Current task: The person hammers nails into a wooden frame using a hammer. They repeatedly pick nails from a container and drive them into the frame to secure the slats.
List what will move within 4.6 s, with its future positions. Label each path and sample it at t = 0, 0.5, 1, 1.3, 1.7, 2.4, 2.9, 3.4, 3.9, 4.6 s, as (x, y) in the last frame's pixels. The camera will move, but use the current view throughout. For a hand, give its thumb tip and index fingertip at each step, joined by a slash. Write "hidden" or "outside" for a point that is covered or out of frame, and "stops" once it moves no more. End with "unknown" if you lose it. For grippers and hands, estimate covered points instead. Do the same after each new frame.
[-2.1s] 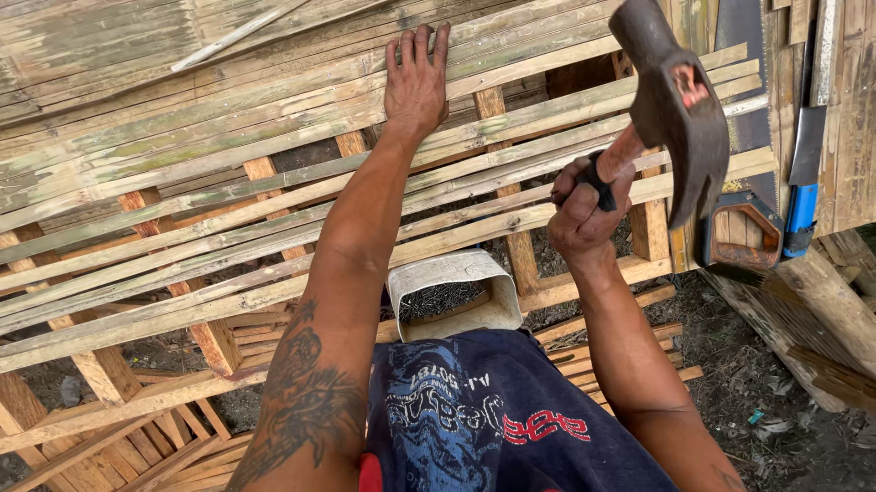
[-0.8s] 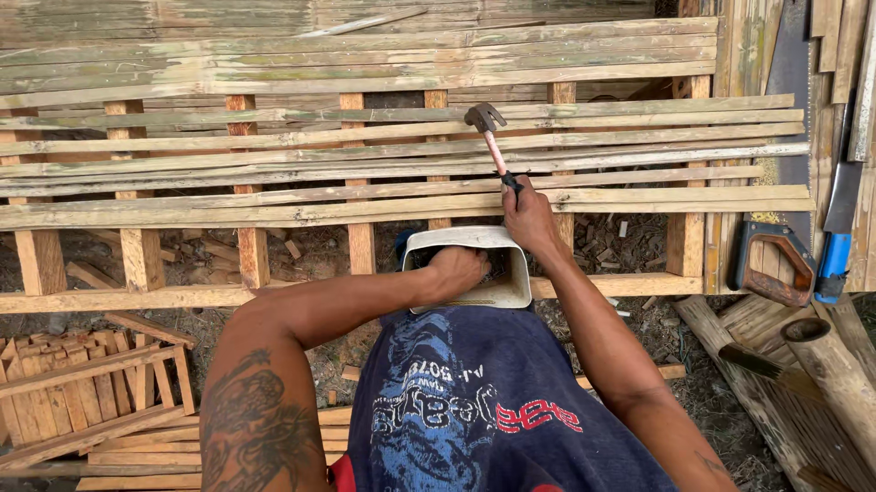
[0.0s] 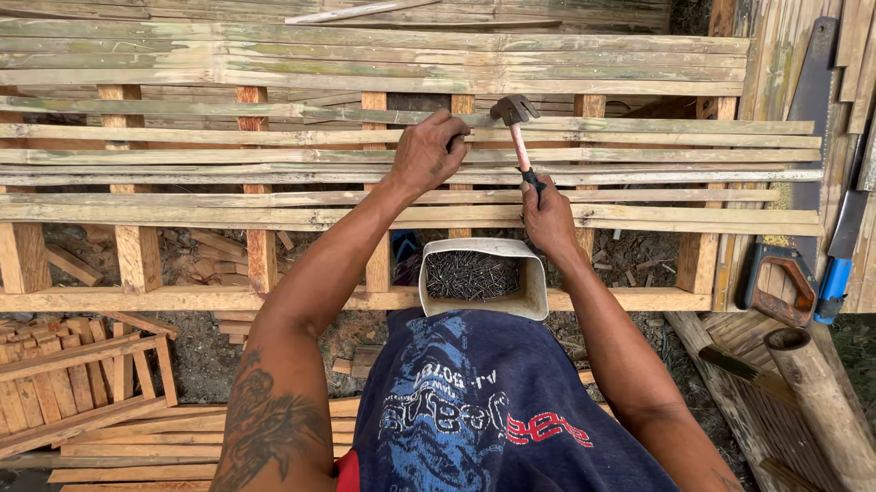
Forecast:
claw hammer with pink and black handle: (517, 135) (509, 82) (522, 77) (521, 90) (524, 97) (511, 109) (498, 107) (503, 85) (542, 129) (466, 130)
small metal nail: hidden (488, 131) (490, 135) (482, 120) (472, 105) (455, 76) (460, 83) hidden hidden hidden
left hand: (461, 142)/(466, 136) (478, 132)/(485, 128) (484, 142)/(489, 126) (460, 108)/(464, 102) (468, 124)/(478, 115) (453, 77)/(456, 69) (461, 88)/(457, 82) (443, 98)/(445, 85) (435, 101)/(440, 90) (474, 275)/(475, 270)
right hand: (525, 183)/(526, 189) (494, 139)/(500, 152) (494, 137)/(501, 136) (504, 152)/(509, 146) (507, 154)/(513, 151) (508, 158)/(514, 163) (506, 146)/(510, 143) (511, 147)/(513, 152) (508, 144)/(512, 130) (482, 174)/(491, 178)

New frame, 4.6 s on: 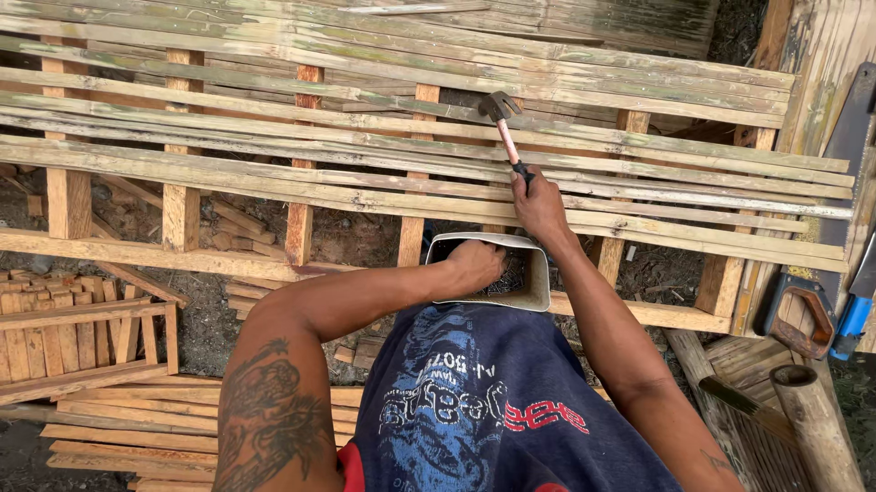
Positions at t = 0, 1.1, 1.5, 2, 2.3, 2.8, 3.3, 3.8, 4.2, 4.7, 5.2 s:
claw hammer with pink and black handle: (504, 130) (508, 93) (498, 78) (488, 86) (462, 82) (475, 62) (537, 143) (474, 76) (447, 57) (321, 39) (311, 59)
small metal nail: hidden (466, 131) (474, 141) (440, 78) (440, 79) hidden hidden hidden hidden hidden hidden
small metal nail: hidden hidden hidden hidden hidden hidden (485, 131) (457, 122) (440, 117) (297, 56) (299, 59)
left hand: (490, 270)/(491, 266) (465, 134)/(469, 121) (462, 143)/(469, 133) (439, 85)/(436, 78) (434, 87)/(432, 74) (420, 89)/(415, 76) (417, 88)/(412, 76) (421, 90)/(417, 78) (432, 127)/(437, 111) (298, 59)/(291, 56) (300, 65)/(293, 60)
right hand: (514, 173)/(520, 179) (486, 154)/(492, 153) (478, 135)/(484, 143) (484, 143)/(497, 144) (479, 137)/(492, 135) (478, 126)/(490, 123) (481, 117)/(490, 122) (486, 128)/(499, 129) (439, 118)/(452, 131) (353, 93)/(363, 96) (340, 93)/(353, 93)

